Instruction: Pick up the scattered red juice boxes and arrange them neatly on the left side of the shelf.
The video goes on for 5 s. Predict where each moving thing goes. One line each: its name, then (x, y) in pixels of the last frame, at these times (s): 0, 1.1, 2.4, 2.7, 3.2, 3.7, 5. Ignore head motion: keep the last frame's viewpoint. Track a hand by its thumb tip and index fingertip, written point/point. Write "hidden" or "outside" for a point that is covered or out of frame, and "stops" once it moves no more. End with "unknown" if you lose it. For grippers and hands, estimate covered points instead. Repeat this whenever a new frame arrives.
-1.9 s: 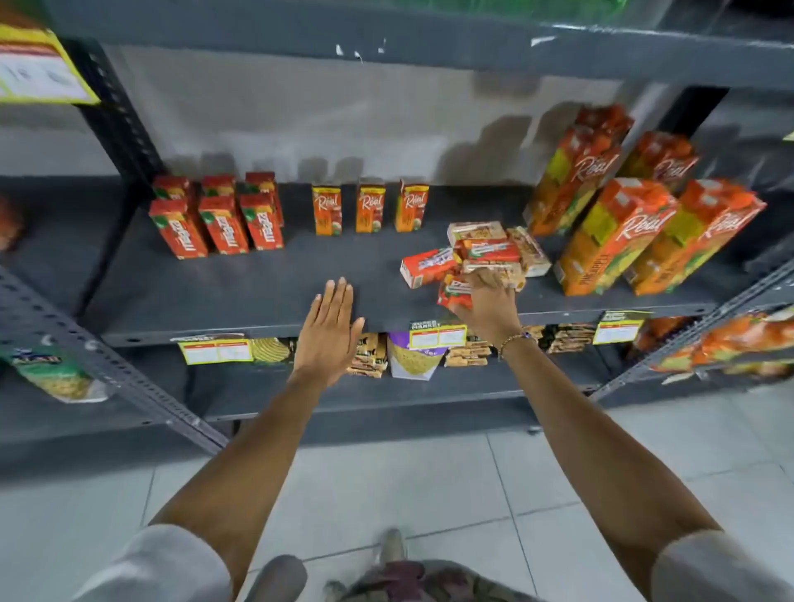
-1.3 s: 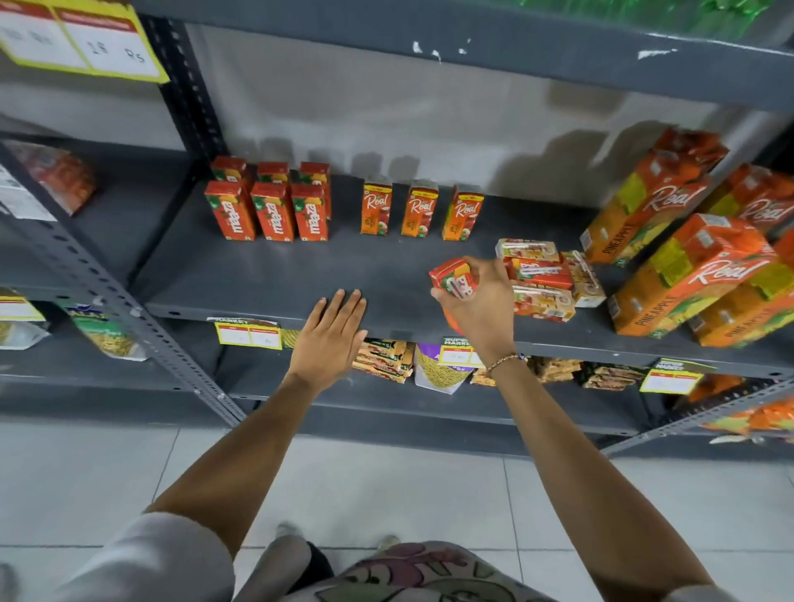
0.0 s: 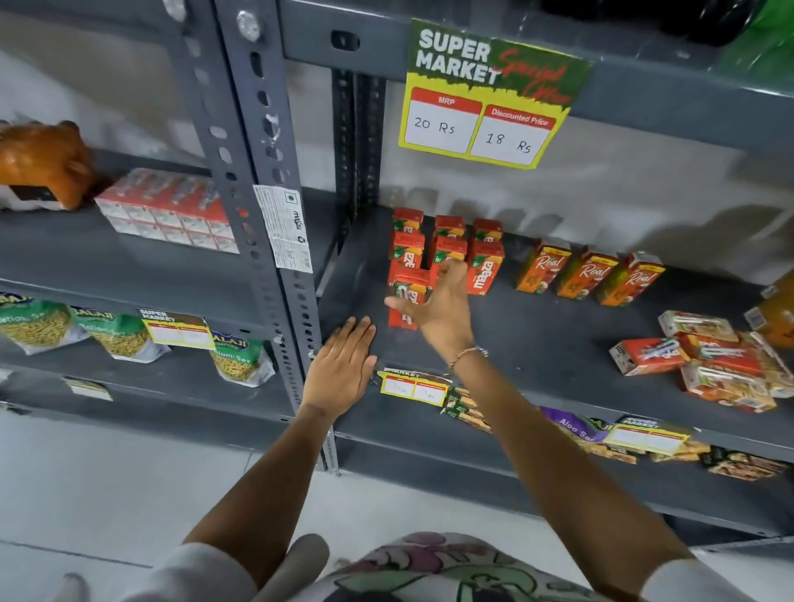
red Maaza juice box: (648, 355) (648, 355) (648, 355) (643, 356) (570, 348) (454, 303) (447, 308)
left hand: (369, 347)/(364, 334) (369, 349)/(364, 334) (526, 389)/(509, 363) (531, 387)/(510, 362) (452, 377)/(437, 353) (375, 353)/(365, 330) (369, 353)/(364, 331)
right hand: (395, 298)/(430, 262) (379, 273)/(411, 271) (673, 371)/(669, 334) (676, 376)/(659, 335) (589, 353)/(569, 312) (468, 291)/(443, 270) (436, 290)/(462, 280)

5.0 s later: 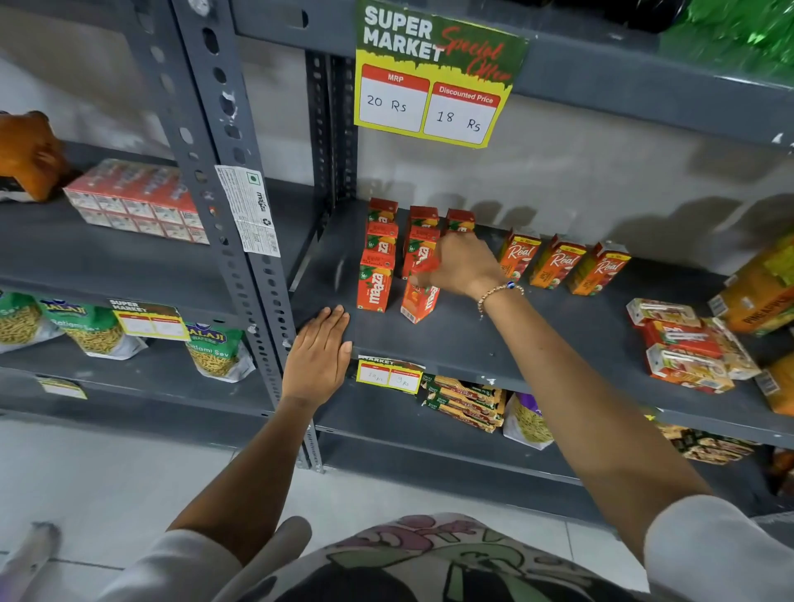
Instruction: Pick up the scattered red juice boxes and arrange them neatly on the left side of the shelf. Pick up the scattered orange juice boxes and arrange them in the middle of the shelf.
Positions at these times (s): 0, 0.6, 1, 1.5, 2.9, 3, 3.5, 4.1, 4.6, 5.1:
red Maaza juice box: (681, 336) (681, 336) (681, 336) (681, 336) (644, 303) (624, 296) (486, 286) (463, 295) (457, 295) (457, 299)
left hand: (344, 341)/(340, 320) (344, 341)/(339, 321) (391, 355)/(380, 334) (549, 386)/(530, 357) (545, 377)/(520, 356) (526, 377)/(504, 356) (365, 340)/(349, 322) (346, 337)/(342, 322) stops
right hand: (408, 277)/(434, 268) (394, 253)/(437, 260) (470, 265)/(481, 280) (715, 336)/(702, 330) (651, 318)/(659, 289) (627, 309)/(640, 284) (480, 292)/(505, 281) (443, 296)/(474, 301) (459, 279)/(473, 255) (476, 290)/(450, 260)

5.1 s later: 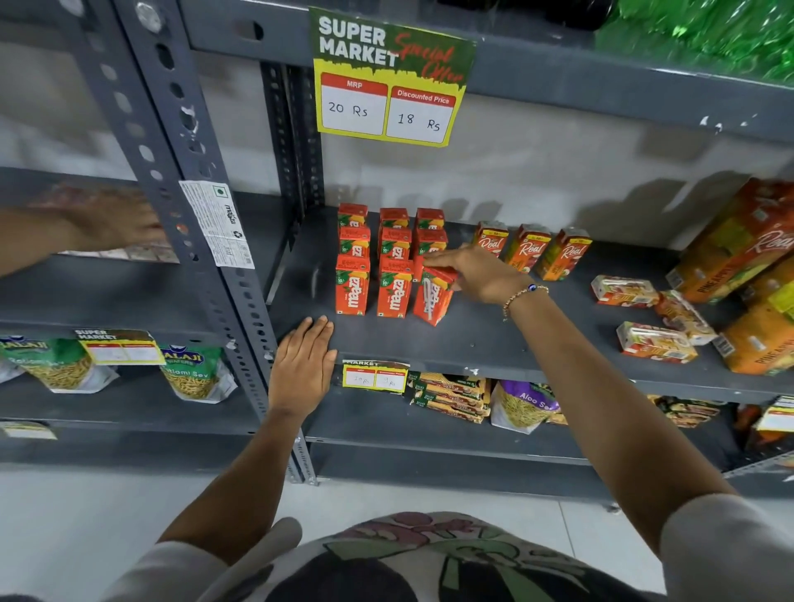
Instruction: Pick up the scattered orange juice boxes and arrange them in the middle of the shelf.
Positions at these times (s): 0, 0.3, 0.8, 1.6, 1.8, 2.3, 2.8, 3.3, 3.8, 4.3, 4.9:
small orange Real juice box: (656, 343) (656, 343) (656, 343) (656, 343) (656, 343) (630, 323) (533, 278) (505, 282) (503, 286) (497, 291) (490, 293)
left hand: (328, 344)/(323, 331) (329, 345)/(324, 331) (328, 344)/(322, 330) (425, 360)/(416, 343) (480, 356)/(467, 341) (492, 360)/(474, 340) (464, 360)/(449, 339) stops
right hand: (452, 284)/(423, 258) (433, 285)/(449, 279) (414, 259)/(450, 263) (578, 311)/(573, 303) (631, 334)/(630, 309) (623, 328)/(628, 310) (507, 282)/(547, 278) (479, 293)/(520, 284) (536, 275)/(494, 254) (502, 284)/(503, 262) (476, 258)/(512, 271)

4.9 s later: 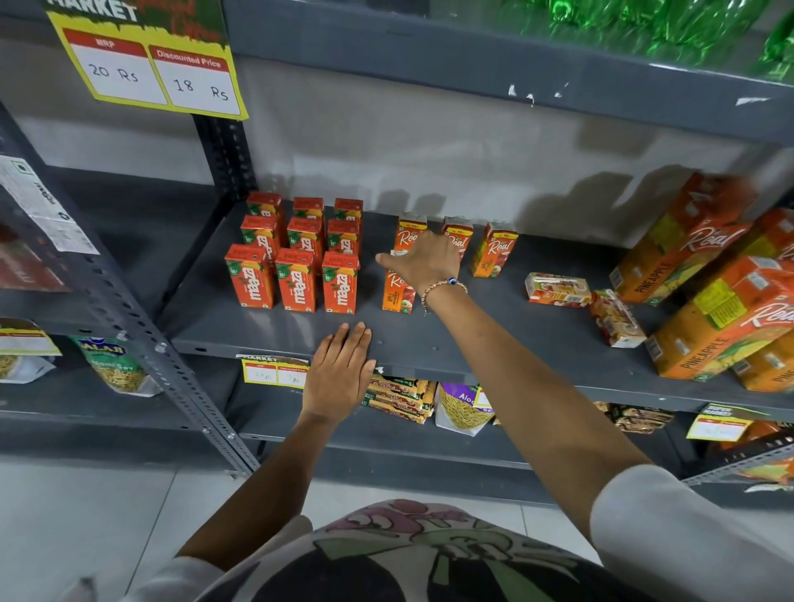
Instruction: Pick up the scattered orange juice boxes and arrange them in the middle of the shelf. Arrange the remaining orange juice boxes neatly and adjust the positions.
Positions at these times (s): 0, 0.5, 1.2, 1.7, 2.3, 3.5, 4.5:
small orange Real juice box: (558, 290) (558, 290) (558, 290) (546, 291) (480, 278) (450, 288) (449, 288)
left hand: (368, 353)/(360, 335) (369, 353)/(360, 337) (428, 362)/(416, 342) (436, 360)/(419, 342) (382, 355)/(366, 334) stops
right hand: (380, 250)/(412, 264) (385, 251)/(414, 266) (558, 281)/(558, 266) (552, 304)/(550, 274) (453, 285)/(497, 278) (459, 284)/(446, 255) (443, 241)/(471, 268)

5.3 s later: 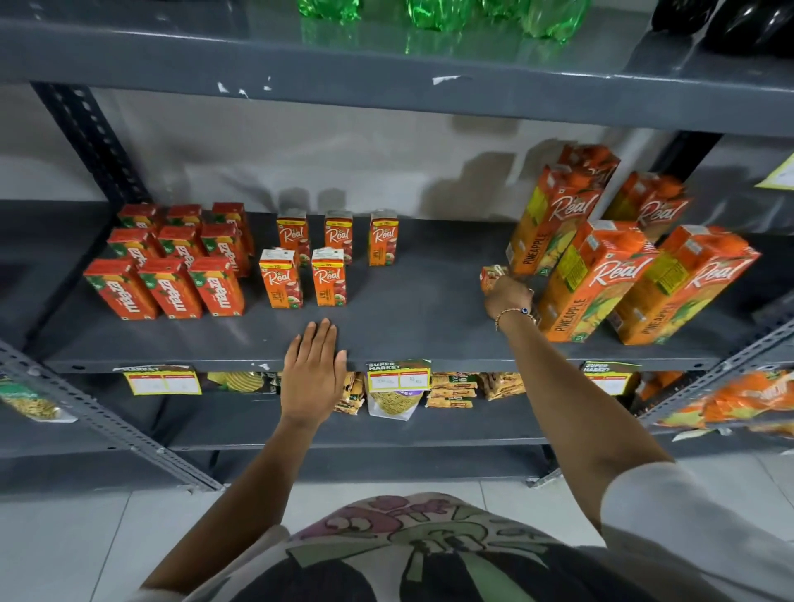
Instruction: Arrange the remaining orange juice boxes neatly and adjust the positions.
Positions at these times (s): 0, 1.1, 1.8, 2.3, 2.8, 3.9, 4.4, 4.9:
small orange Real juice box: (282, 278) (282, 278) (282, 278) (282, 278) (282, 278) (300, 275) (299, 290) (294, 313)
small orange Real juice box: (329, 277) (329, 277) (329, 277) (329, 277) (329, 277) (333, 277) (333, 292) (332, 314)
small orange Real juice box: (496, 283) (380, 277) (380, 283) (372, 283) (366, 283) (364, 277) (364, 291) (368, 313)
left hand: (339, 352)/(327, 336) (273, 353)/(267, 336) (274, 353)/(268, 338) (274, 351)/(269, 336) (273, 351)/(269, 333) (314, 294)/(297, 268) (318, 313)/(310, 291) (316, 338)/(304, 314)
right hand: (500, 293)/(509, 285) (359, 296)/(394, 270) (393, 272)/(366, 255) (352, 263)/(382, 259) (350, 252)/(377, 266) (341, 291)/(356, 263) (341, 307)/(351, 281) (341, 332)/(353, 305)

